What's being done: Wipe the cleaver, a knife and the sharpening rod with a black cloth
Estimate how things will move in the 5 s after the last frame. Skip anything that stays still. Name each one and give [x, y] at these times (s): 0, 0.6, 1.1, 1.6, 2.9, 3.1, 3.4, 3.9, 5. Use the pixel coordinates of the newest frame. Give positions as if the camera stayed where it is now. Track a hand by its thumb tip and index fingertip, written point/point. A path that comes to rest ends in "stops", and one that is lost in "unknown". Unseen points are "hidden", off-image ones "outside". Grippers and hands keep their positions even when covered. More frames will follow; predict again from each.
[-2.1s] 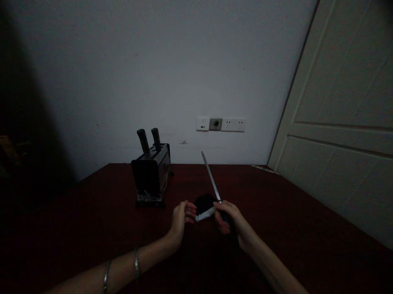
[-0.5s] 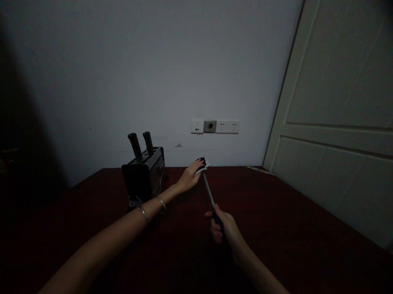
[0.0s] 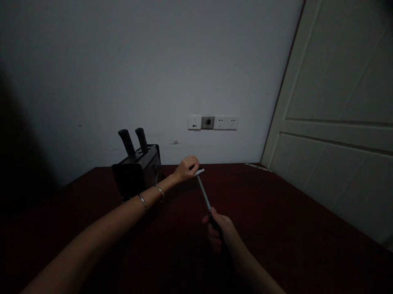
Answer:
steel sharpening rod with black handle: [208, 204] [211, 203] [210, 203] [212, 199] [209, 204] [209, 203] [208, 203] [212, 190] [209, 191]
black cloth with white side: [196, 169] [204, 172] [207, 185] [220, 206] [209, 190] [205, 179] [202, 168] [186, 151] [194, 191]
left hand: [200, 164]/[199, 170] [208, 166]/[202, 173] [212, 178]/[206, 184] [226, 198]/[216, 202] [214, 184]/[206, 187] [210, 175]/[203, 179] [207, 164]/[199, 167] [185, 136]/[187, 145] [198, 185]/[198, 188]
right hand: [211, 205]/[205, 221] [216, 206]/[209, 223] [215, 206]/[208, 221] [219, 206]/[211, 219] [213, 210]/[207, 224] [213, 210]/[207, 225] [214, 210]/[208, 226] [212, 204]/[205, 214] [210, 202]/[204, 212]

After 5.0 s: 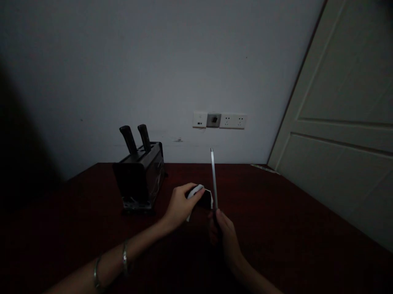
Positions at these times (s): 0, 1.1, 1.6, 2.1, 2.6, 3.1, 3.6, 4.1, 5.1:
steel sharpening rod with black handle: [216, 196] [213, 192] [213, 192] [212, 190] [209, 191] [209, 190] [212, 190] [213, 187] [208, 189]
black cloth with white side: [201, 198] [211, 216] [210, 215] [210, 213] [212, 212] [210, 214] [206, 212] [193, 189] [208, 211]
left hand: [204, 190]/[204, 192] [216, 222]/[220, 213] [211, 215]/[215, 211] [210, 214]/[213, 208] [211, 218]/[215, 213] [208, 218]/[211, 216] [206, 213]/[206, 211] [196, 188]/[193, 185] [208, 217]/[212, 209]
right hand: [217, 209]/[210, 219] [214, 219]/[208, 215] [213, 224]/[211, 221] [214, 223]/[212, 222] [211, 216]/[211, 211] [209, 219]/[213, 220] [210, 218]/[213, 219] [212, 211]/[211, 213] [210, 218]/[206, 214]

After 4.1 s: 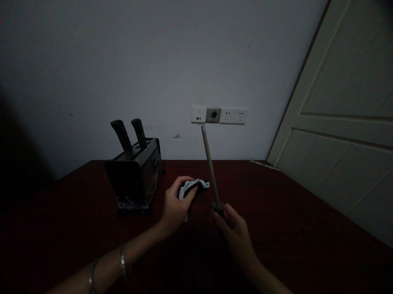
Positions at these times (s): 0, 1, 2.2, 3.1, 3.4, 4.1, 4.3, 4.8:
black cloth with white side: [193, 188] [210, 213] [210, 213] [208, 216] [207, 218] [215, 219] [212, 218] [209, 216]
left hand: [196, 187]/[193, 184] [210, 219]/[214, 211] [210, 216]/[214, 208] [208, 219]/[214, 213] [208, 221]/[213, 214] [212, 224]/[223, 218] [211, 222]/[218, 217] [208, 219]/[214, 214]
right hand: [213, 212]/[213, 213] [212, 220]/[207, 215] [214, 216]/[221, 220] [213, 222]/[217, 224] [213, 225]/[217, 227] [215, 223]/[214, 224] [214, 225]/[213, 225] [218, 224]/[213, 225]

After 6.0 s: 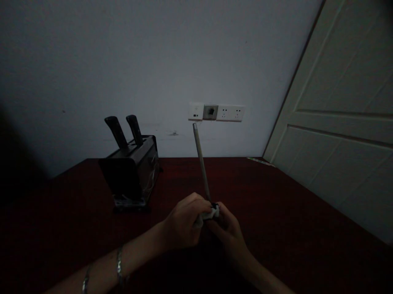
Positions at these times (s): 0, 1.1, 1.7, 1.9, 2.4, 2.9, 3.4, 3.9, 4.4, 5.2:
steel sharpening rod with black handle: [206, 183] [213, 189] [214, 188] [216, 188] [210, 186] [209, 186] [215, 186] [209, 188] [214, 188] [213, 190]
black cloth with white side: [209, 213] [205, 216] [201, 204] [192, 189] [205, 208] [204, 212] [196, 199] [204, 212] [193, 194] [203, 209]
left hand: [205, 220]/[215, 215] [206, 220]/[211, 215] [202, 204]/[206, 202] [191, 187]/[193, 185] [207, 214]/[210, 205] [205, 216]/[209, 211] [200, 202]/[201, 197] [205, 216]/[209, 213] [198, 194]/[197, 191] [205, 211]/[208, 208]
right hand: [207, 219]/[209, 214] [212, 221]/[213, 220] [212, 216]/[212, 219] [209, 210]/[214, 216] [209, 213]/[214, 213] [210, 218]/[214, 218] [216, 212]/[215, 217] [212, 217]/[210, 218] [216, 204]/[208, 207] [214, 218]/[213, 223]

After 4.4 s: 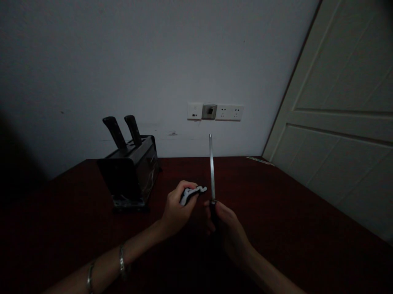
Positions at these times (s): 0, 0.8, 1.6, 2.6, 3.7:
steel sharpening rod with black handle: [213, 188] [212, 190] [212, 189] [225, 185] [224, 188]
black cloth with white side: [192, 194] [202, 208] [204, 212] [207, 246] [205, 266]
left hand: [197, 194]/[196, 191] [204, 210]/[207, 208] [205, 215]/[208, 210] [213, 267]/[220, 244] [217, 250]/[226, 242]
right hand: [215, 204]/[207, 207] [214, 217]/[212, 222] [212, 226]/[214, 228] [222, 211]/[219, 210] [218, 201]/[209, 202]

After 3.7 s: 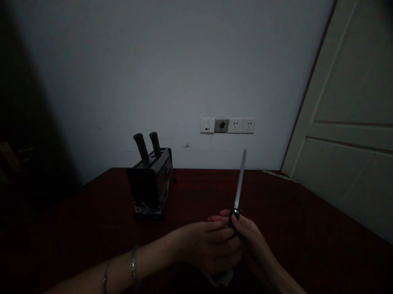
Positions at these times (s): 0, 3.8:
steel sharpening rod with black handle: [237, 201] [139, 103]
left hand: [231, 263]/[240, 256] [132, 59]/[135, 56]

